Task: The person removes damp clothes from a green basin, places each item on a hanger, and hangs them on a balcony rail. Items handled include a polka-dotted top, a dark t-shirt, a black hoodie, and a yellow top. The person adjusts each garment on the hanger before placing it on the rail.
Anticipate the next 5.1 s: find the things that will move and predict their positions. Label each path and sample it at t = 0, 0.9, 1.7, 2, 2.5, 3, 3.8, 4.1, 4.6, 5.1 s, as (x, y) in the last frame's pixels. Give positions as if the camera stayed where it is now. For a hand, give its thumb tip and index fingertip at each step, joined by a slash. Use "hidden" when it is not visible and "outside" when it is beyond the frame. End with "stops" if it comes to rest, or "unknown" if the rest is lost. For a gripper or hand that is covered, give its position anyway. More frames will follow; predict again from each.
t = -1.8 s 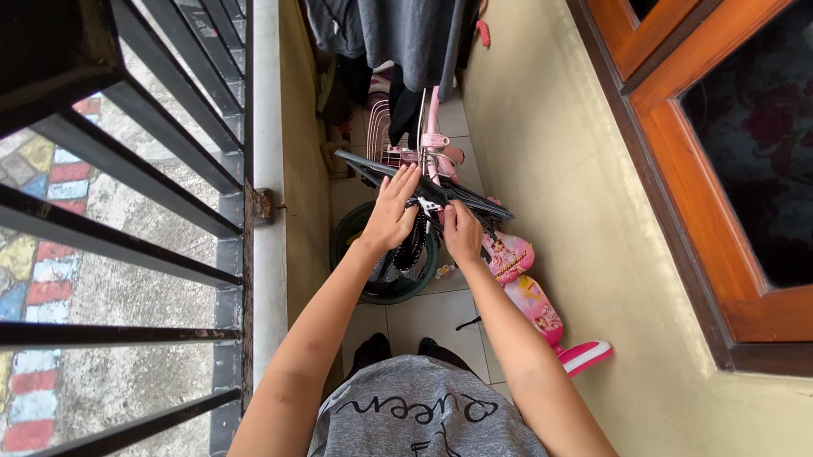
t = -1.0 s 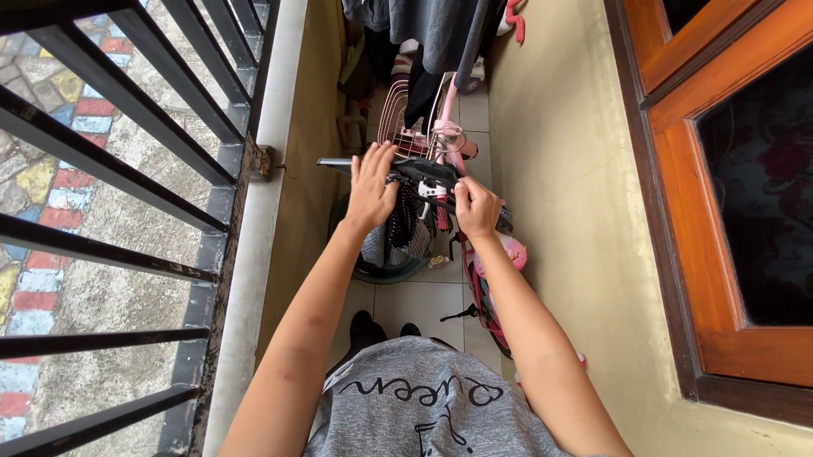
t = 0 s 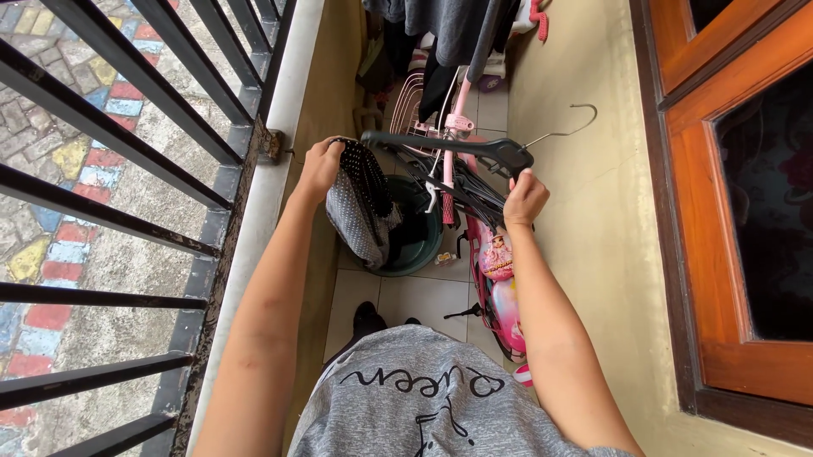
black plastic hanger: (504, 155) (437, 135) (428, 125) (426, 124) (405, 98) (384, 91) (363, 101) (366, 98) (373, 95) (359, 83)
polka-dotted top: (358, 203) (374, 193) (374, 209) (366, 207) (358, 195) (353, 197) (364, 183) (369, 177) (371, 187) (366, 181)
left hand: (339, 142)/(346, 137) (404, 133)/(419, 119) (414, 126)/(431, 108) (405, 124)/(420, 107) (375, 103)/(389, 84) (350, 100)/(365, 91) (319, 103)/(334, 93) (321, 102)/(336, 87) (336, 100)/(345, 84) (320, 91)/(334, 80)
right hand: (527, 170)/(508, 189) (463, 137)/(470, 156) (436, 128)/(439, 95) (442, 134)/(448, 102) (443, 154)/(441, 160) (432, 171)/(428, 162) (486, 131)/(477, 138) (492, 125)/(482, 129) (444, 108)/(438, 115) (446, 94)/(444, 75)

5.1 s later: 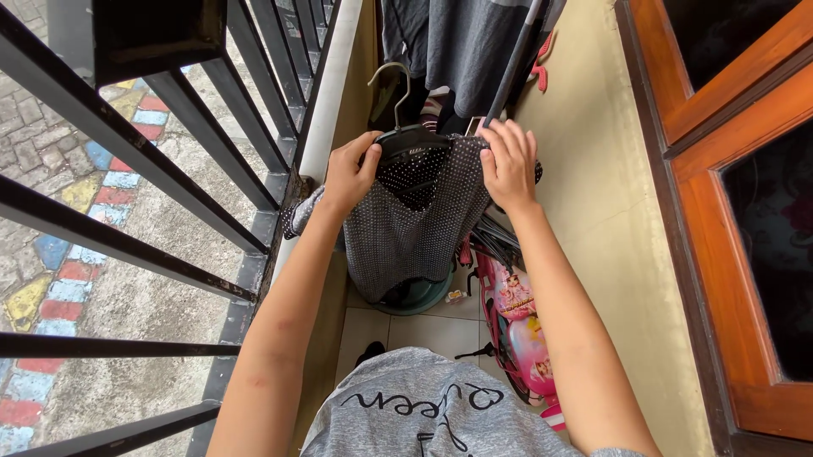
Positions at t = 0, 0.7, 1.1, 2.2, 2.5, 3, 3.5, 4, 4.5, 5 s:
black plastic hanger: (406, 138) (438, 121) (433, 125) (440, 59) (456, 8) outside outside outside outside outside
polka-dotted top: (409, 226) (414, 218) (410, 204) (421, 186) (430, 155) (443, 102) (453, 52) outside outside outside
left hand: (374, 146)/(386, 136) (363, 152)/(358, 138) (359, 141)/(342, 134) (373, 96)/(368, 52) (388, 66)/(380, 11) (409, 0)/outside outside outside outside outside
right hand: (484, 147)/(480, 131) (510, 158)/(505, 157) (508, 168)/(506, 162) (520, 124)/(517, 126) (537, 79)/(533, 86) outside/(562, 2) outside outside outside outside

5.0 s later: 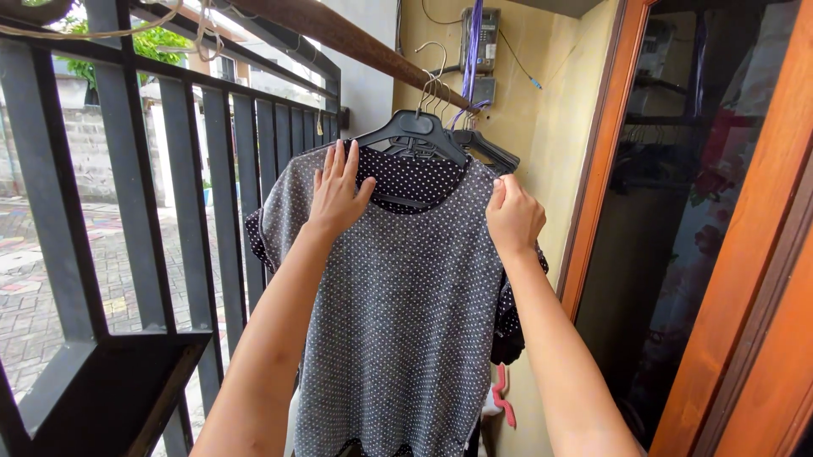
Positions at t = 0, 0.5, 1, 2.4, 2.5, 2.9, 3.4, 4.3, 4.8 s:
black plastic hanger: (415, 124) (409, 113) (403, 135) stops
polka-dotted top: (400, 305) (402, 286) (406, 293) (387, 324) stops
left hand: (372, 182)/(355, 142) (380, 173)/(362, 144) (383, 198)/(366, 172) unknown
right hand: (500, 183)/(500, 187) (489, 159)/(490, 167) (481, 176)/(480, 181) (463, 170)/(472, 143) (456, 173)/(466, 143) (440, 186)/(451, 154) (429, 220)/(441, 185) (404, 343)/(415, 296) (412, 392)/(416, 346)

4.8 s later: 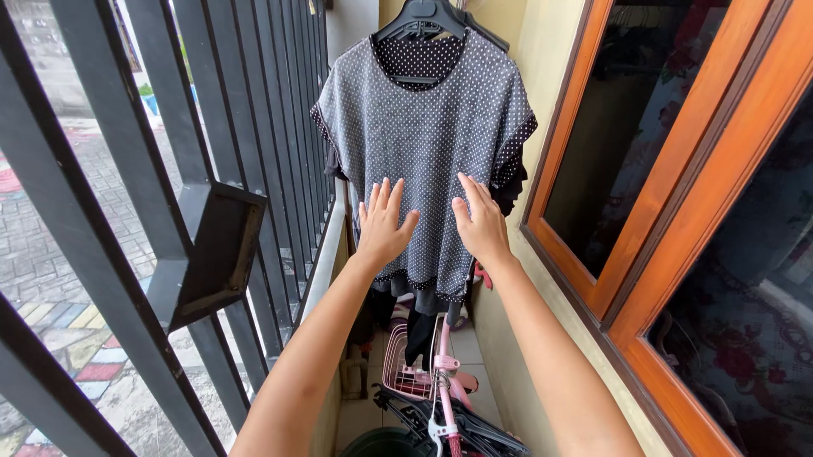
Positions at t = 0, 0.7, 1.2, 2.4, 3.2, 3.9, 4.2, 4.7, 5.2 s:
left hand: (415, 211)/(401, 179) (412, 255)/(397, 226) (409, 287)/(396, 260) (384, 371)/(376, 346) (371, 428)/(363, 406) outside outside outside outside
right hand: (457, 199)/(456, 172) (435, 240)/(434, 217) (423, 275)/(421, 254) (398, 367)/(395, 347) (393, 424)/(393, 405) outside/(404, 455) outside outside outside

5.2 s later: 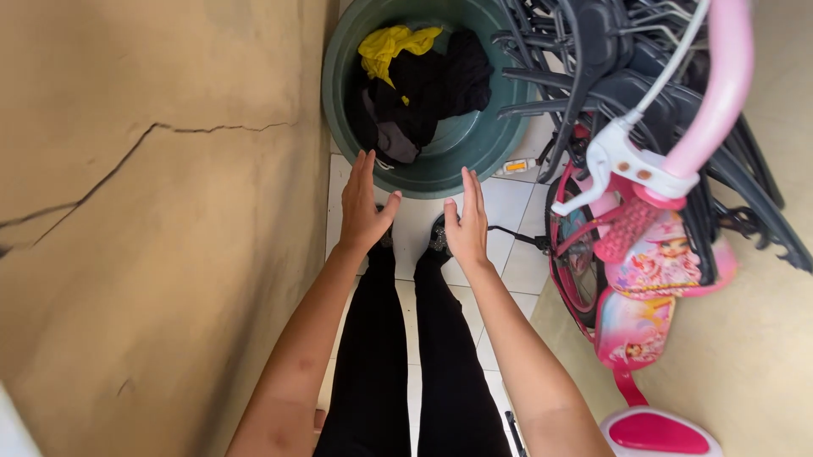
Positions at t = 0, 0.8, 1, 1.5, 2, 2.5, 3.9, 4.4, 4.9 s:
dark t-shirt: (457, 76) (457, 76) (457, 76) (457, 76) (458, 74) (444, 82) (441, 123) (451, 163) (440, 219)
left hand: (398, 193)/(374, 150) (401, 130)/(389, 99) (404, 115)/(391, 83) (400, 99)/(403, 68) (405, 102)/(403, 77) (405, 119)/(391, 95) (435, 193)/(415, 134) (431, 216)/(428, 171) (412, 267)/(409, 222)
right hand: (449, 201)/(463, 166) (440, 135)/(451, 109) (442, 120)/(452, 93) (442, 98)/(452, 72) (437, 94)/(449, 87) (428, 117)/(432, 108) (439, 136)/(454, 131) (460, 167)/(470, 163) (483, 248)/(473, 215)

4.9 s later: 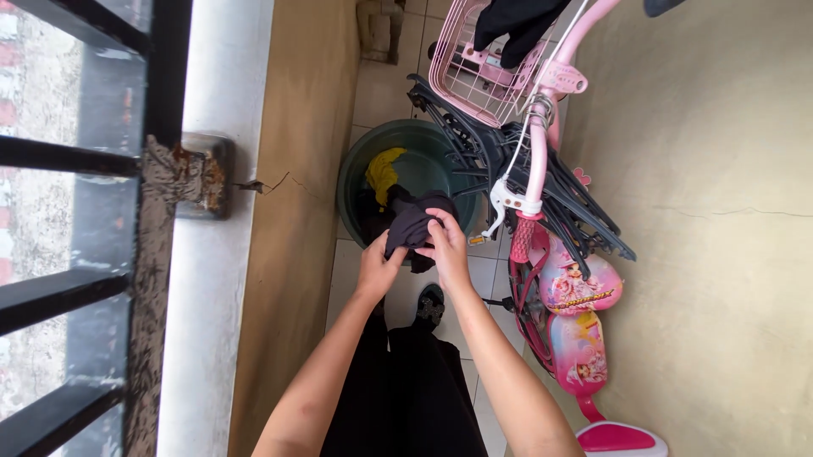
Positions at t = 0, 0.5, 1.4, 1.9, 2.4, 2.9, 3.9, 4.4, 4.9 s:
dark t-shirt: (414, 226) (419, 272) (465, 336) (523, 399) (484, 371) (497, 347) (437, 368) (433, 335) (434, 410)
left hand: (400, 248)/(398, 228) (402, 286)/(406, 282) (415, 314)/(426, 337) unknown
right hand: (430, 220)/(426, 209) (446, 271)/(440, 245) (549, 249)/(523, 242) (717, 255)/(669, 240) outside/(676, 273) (549, 319)/(556, 257) (667, 317)/(631, 283) outside/(515, 428) (561, 350)/(526, 307)

